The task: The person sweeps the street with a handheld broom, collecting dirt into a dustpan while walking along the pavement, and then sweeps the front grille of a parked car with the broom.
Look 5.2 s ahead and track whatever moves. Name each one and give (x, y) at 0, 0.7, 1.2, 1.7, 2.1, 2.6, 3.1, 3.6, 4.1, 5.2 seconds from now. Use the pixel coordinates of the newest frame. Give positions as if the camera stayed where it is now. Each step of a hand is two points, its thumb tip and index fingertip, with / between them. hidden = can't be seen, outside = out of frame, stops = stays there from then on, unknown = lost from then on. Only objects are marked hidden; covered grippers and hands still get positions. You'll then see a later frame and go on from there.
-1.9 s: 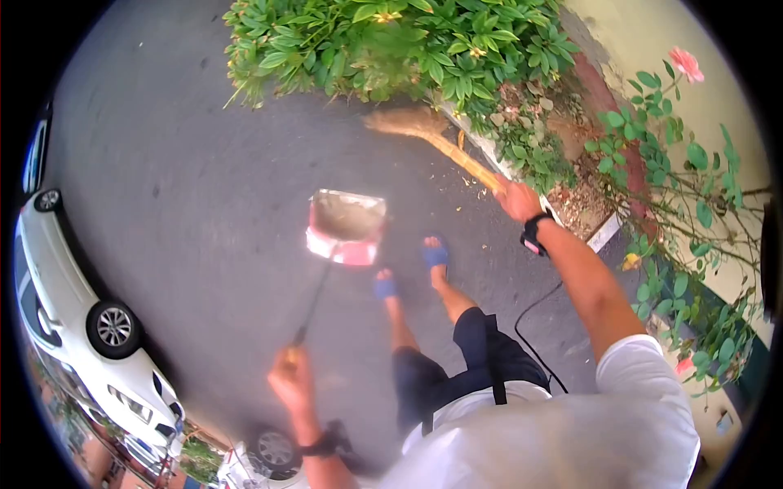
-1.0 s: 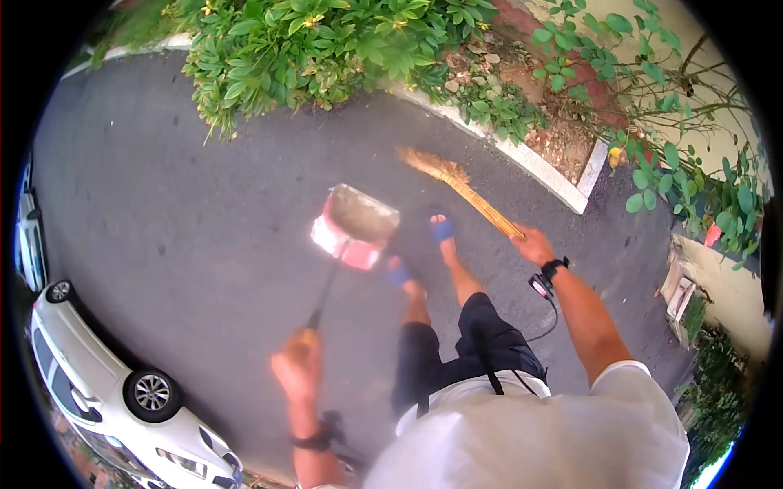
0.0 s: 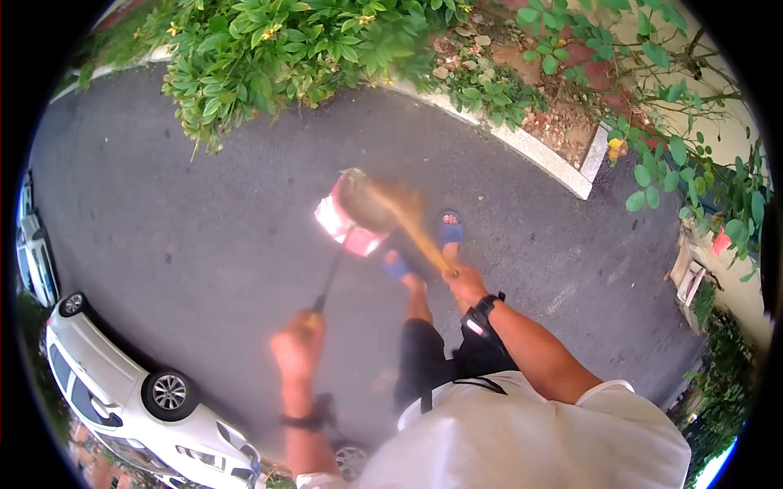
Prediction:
straw hand broom: (407, 221) (396, 230) (397, 169) (417, 206) (391, 221) (498, 196) (401, 240) (422, 195) (416, 247) (302, 231)
red and white long-handled dustpan: (354, 216) (337, 219) (328, 235) (325, 237) (332, 237) (342, 235) (346, 235) (319, 252) (288, 302) (242, 361)
left hand: (318, 317)/(312, 315) (309, 324)/(302, 322) (302, 342)/(296, 339) (298, 346)/(291, 342) (302, 343)/(297, 339) (303, 343)/(299, 345) (307, 342)/(304, 341) (308, 345)/(301, 339) (302, 357)/(297, 352) (272, 421)/(280, 423)
right hand: (446, 272)/(445, 265) (444, 280)/(448, 268) (427, 220)/(433, 213) (470, 265)/(475, 246) (429, 262)/(432, 255) (521, 255)/(518, 252) (452, 301)/(451, 291) (447, 239)/(446, 238) (477, 299)/(481, 297) (368, 248)/(378, 246)

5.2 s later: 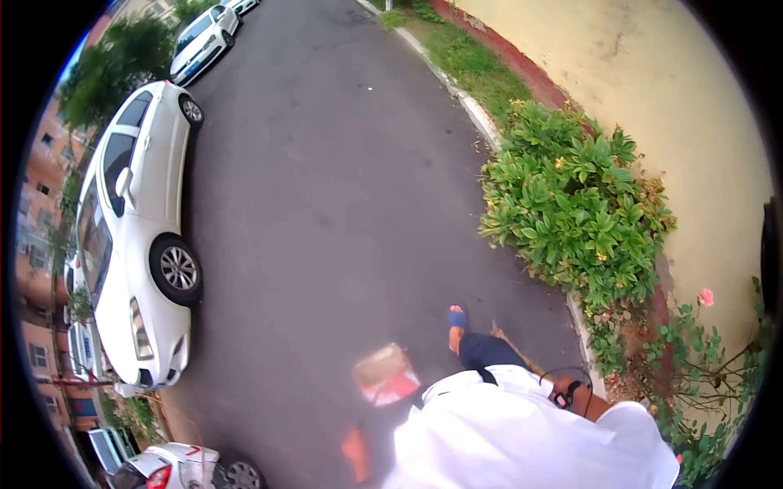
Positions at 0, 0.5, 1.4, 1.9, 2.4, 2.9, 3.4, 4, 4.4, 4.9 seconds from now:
straw hand broom: (516, 351) (438, 181) (451, 111) (469, 150) (460, 103) (458, 99) (424, 61) (387, 42) (365, 49) (404, 48)
red and white long-handled dustpan: (385, 375) (335, 300) (363, 99) (382, 80) (391, 75) (386, 71) (379, 59) (369, 53) (365, 51) (366, 47)
left hand: (356, 430)/(360, 437) (299, 346)/(309, 351) (295, 104)/(297, 114) (321, 59)/(318, 65) (336, 52)/(332, 57) (335, 57)/(330, 60) (337, 55)/(334, 58) (339, 56)/(335, 59) (342, 51)/(338, 54) (342, 48)/(338, 49)
right hand: (547, 388)/(549, 390) (483, 226)/(487, 227) (456, 125)/(455, 129) (468, 152)/(464, 154) (443, 106)/(441, 108) (447, 103)/(443, 104) (412, 65)/(414, 68) (391, 46)/(393, 49) (370, 53)/(369, 55) (411, 48)/(412, 52)

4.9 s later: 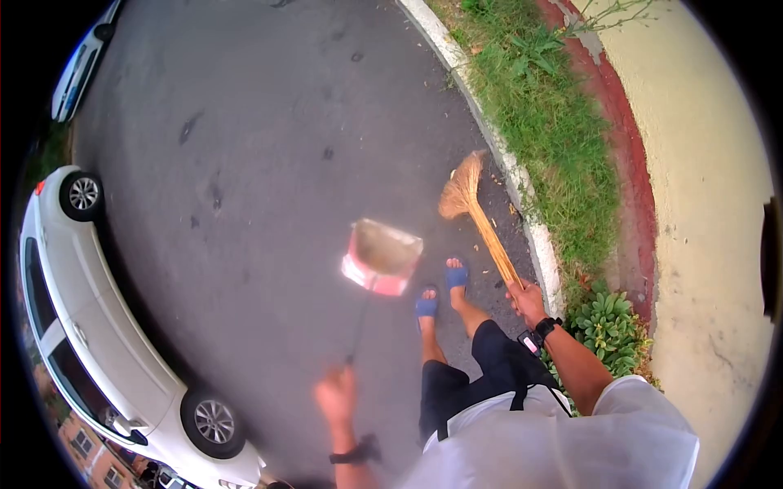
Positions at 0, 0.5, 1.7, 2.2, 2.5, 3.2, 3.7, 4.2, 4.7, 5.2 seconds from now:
straw hand broom: (478, 215) (431, 102) (485, 233) (491, 214) (491, 235) (510, 257) (508, 251) (525, 292) (535, 295) (532, 296)
red and white long-handled dustpan: (382, 258) (380, 250) (382, 261) (391, 264) (396, 267) (414, 289) (423, 300) (468, 312) (515, 293) (513, 287)
left hand: (347, 368)/(343, 383) (346, 369)/(343, 385) (348, 371)/(343, 385) (347, 370)/(346, 385) (346, 368)/(345, 383) (346, 370)/(342, 382) (353, 374)/(348, 385) (396, 380)/(378, 395) (453, 342)/(431, 347) (450, 338)/(432, 342)
right hand: (510, 281)/(507, 285) (454, 125)/(455, 136) (504, 287)/(496, 299) (508, 260)/(501, 277) (511, 291)/(505, 303) (513, 300)/(504, 310) (515, 292)/(507, 305) (524, 342)/(512, 349) (530, 349)/(519, 354) (526, 354)/(513, 357)

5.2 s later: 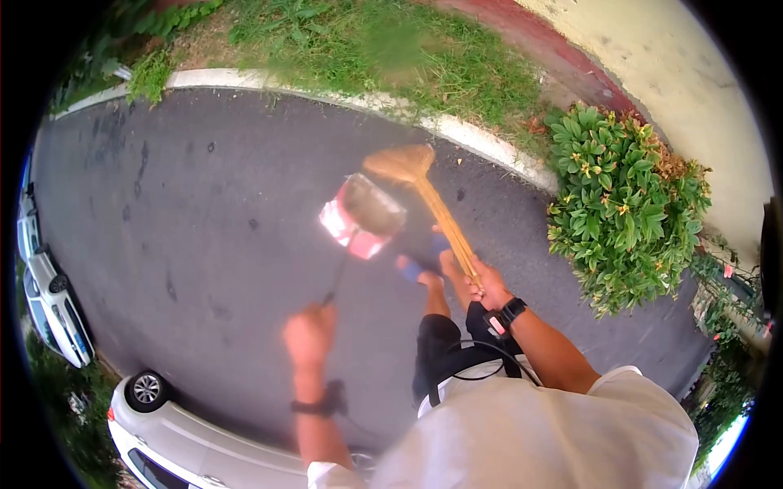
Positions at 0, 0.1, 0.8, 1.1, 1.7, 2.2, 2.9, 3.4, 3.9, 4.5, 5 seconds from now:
straw hand broom: (431, 197) (445, 194) (424, 190) (408, 197) (432, 190) (410, 219) (450, 219) (476, 232) (405, 240) (377, 253) (379, 247)
red and white long-handled dustpan: (362, 218) (359, 217) (350, 224) (350, 225) (346, 228) (348, 226) (351, 227) (357, 245) (348, 258) (335, 268) (312, 300)
left hand: (328, 306)/(317, 319) (326, 304)/(316, 317) (322, 303)/(313, 316) (322, 302)/(312, 316) (323, 302)/(312, 316) (324, 302)/(314, 314) (323, 303)/(314, 316) (324, 325)/(313, 336) (322, 338)/(314, 350) (318, 338)/(313, 348) (318, 349)/(314, 354)
right hand: (475, 254)/(465, 265) (486, 248)/(477, 261) (465, 238)/(452, 250) (439, 231)/(431, 246) (490, 243)/(499, 234) (438, 270)/(435, 247) (465, 286)/(467, 269) (476, 278)/(478, 283) (439, 297)/(440, 293) (422, 301)/(419, 295) (427, 280)/(433, 286)

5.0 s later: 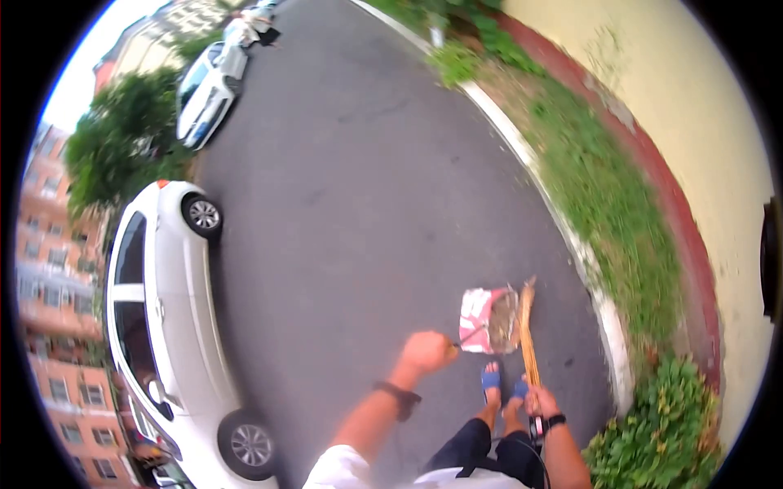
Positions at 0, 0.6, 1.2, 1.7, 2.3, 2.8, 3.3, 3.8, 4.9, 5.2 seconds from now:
straw hand broom: (527, 337) (595, 384) (590, 392) (575, 314) (533, 201) (486, 160) (482, 135) (444, 75) (396, 52) (424, 69)
red and white long-handled dustpan: (488, 320) (450, 354) (399, 358) (406, 348) (362, 290) (340, 184) (342, 103) (353, 82) (336, 69) (330, 70)
left hand: (453, 351)/(441, 351) (429, 393)/(424, 390) (391, 419)/(395, 416) (371, 409)/(376, 416) (333, 355)/(338, 357) (297, 238)/(298, 238) (283, 130)/(286, 132) (289, 92)/(292, 93) (287, 82)/(289, 83) (283, 82)/(285, 82)
right hand: (531, 385)/(531, 392) (578, 406)/(577, 416) (573, 400)/(573, 409) (598, 360)/(598, 365) (564, 236)/(570, 239) (506, 181)/(508, 189) (484, 148)/(481, 150) (434, 84)/(431, 87) (391, 60)/(387, 61) (415, 76)/(412, 77)

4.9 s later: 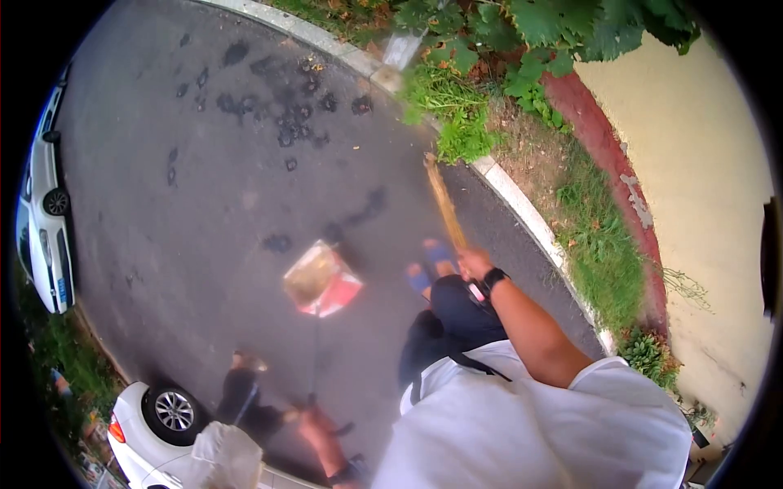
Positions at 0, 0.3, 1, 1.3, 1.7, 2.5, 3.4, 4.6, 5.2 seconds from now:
straw hand broom: (445, 205) (483, 218) (366, 119) (378, 125) (292, 85) (229, 45) (226, 42) (272, 54) (287, 68)
red and white long-handled dustpan: (322, 280) (280, 260) (229, 157) (228, 138) (198, 124) (169, 114) (184, 71) (222, 55) (226, 57)
left hand: (306, 409)/(318, 412) (265, 388)/(274, 391) (164, 277)/(172, 281) (155, 239)/(161, 247) (136, 223)/(140, 230) (114, 194)/(117, 198) (113, 138)/(114, 143) (133, 107)/(131, 112) (133, 105)/(130, 111)
right hand: (457, 244)/(460, 259) (477, 241)/(474, 246) (361, 160)/(363, 161) (364, 153)/(363, 160) (284, 118)/(285, 124) (233, 62)/(235, 68) (223, 60)/(222, 68) (256, 81)/(251, 92) (272, 95)/(265, 107)

